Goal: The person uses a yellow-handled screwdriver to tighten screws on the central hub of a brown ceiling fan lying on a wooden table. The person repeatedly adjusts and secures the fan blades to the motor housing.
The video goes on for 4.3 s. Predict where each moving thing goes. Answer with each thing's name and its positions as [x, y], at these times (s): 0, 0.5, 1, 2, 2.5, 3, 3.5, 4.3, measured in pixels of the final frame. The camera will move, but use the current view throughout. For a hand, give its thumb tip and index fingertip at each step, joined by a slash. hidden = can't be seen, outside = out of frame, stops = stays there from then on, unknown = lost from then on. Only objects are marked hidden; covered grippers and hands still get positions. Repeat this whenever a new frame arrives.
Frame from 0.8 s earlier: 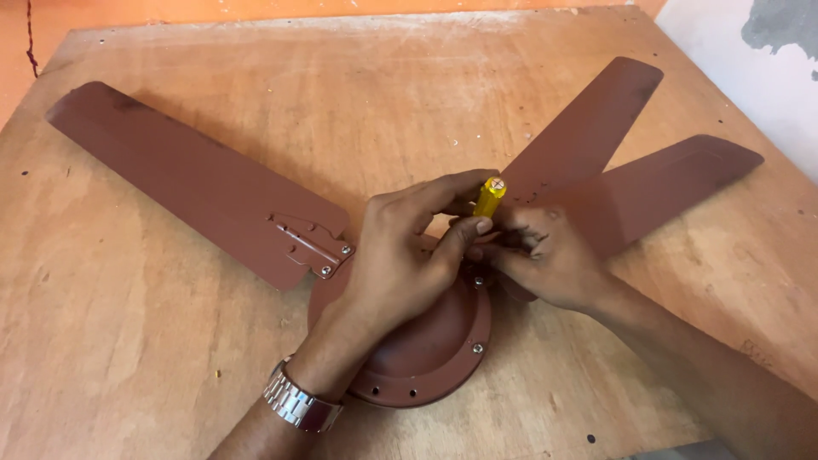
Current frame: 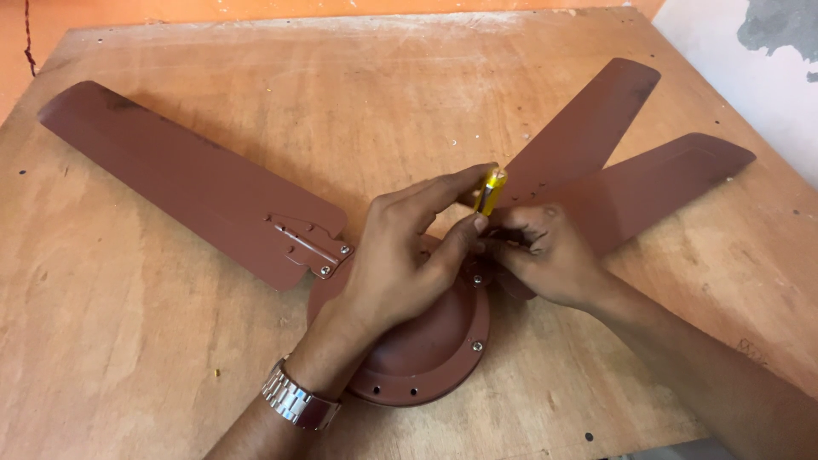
yellow-handled screwdriver: [488, 198] [489, 201] [485, 205] [445, 179] [441, 180] [451, 184] [480, 211] [490, 228]
brown fan blade: [635, 198] [625, 198] [622, 199] [609, 191] [609, 191] [609, 191] [609, 192] [616, 204]
small metal screw: hidden hidden hidden [443, 277] [457, 252] hidden hidden [421, 178]
left hand: [481, 216]/[491, 165] [473, 219]/[488, 169] [469, 216]/[487, 163] [456, 193]/[447, 141] [453, 190]/[444, 139] [463, 197]/[458, 145] [478, 230]/[489, 150] [483, 244]/[513, 179]
right hand: [482, 243]/[468, 235] [479, 245]/[464, 234] [479, 252]/[462, 232] [484, 266]/[462, 237] [484, 258]/[469, 232] [519, 192]/[521, 163] [501, 251]/[484, 227] [493, 264]/[486, 253]

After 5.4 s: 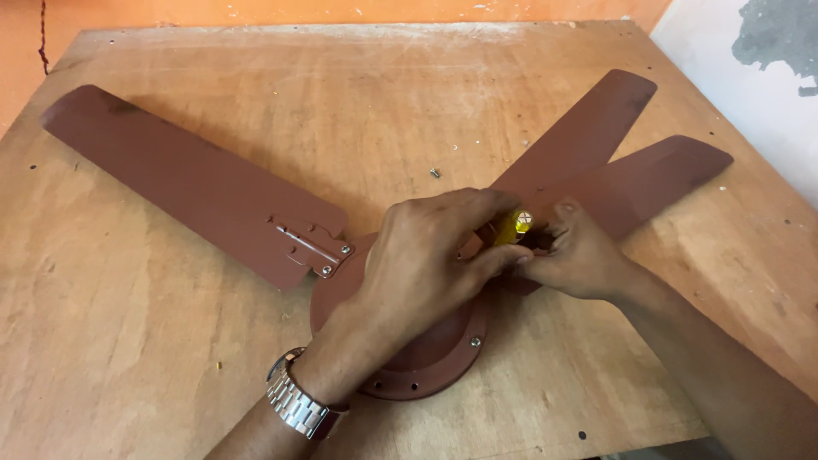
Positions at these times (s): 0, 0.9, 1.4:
yellow-handled screwdriver: [510, 233] [487, 244] [481, 239]
left hand: [527, 249]/[522, 197] [510, 251]/[546, 190] [512, 270]/[517, 188]
right hand: [511, 255]/[498, 243] [497, 258]/[485, 242] [494, 271]/[480, 247]

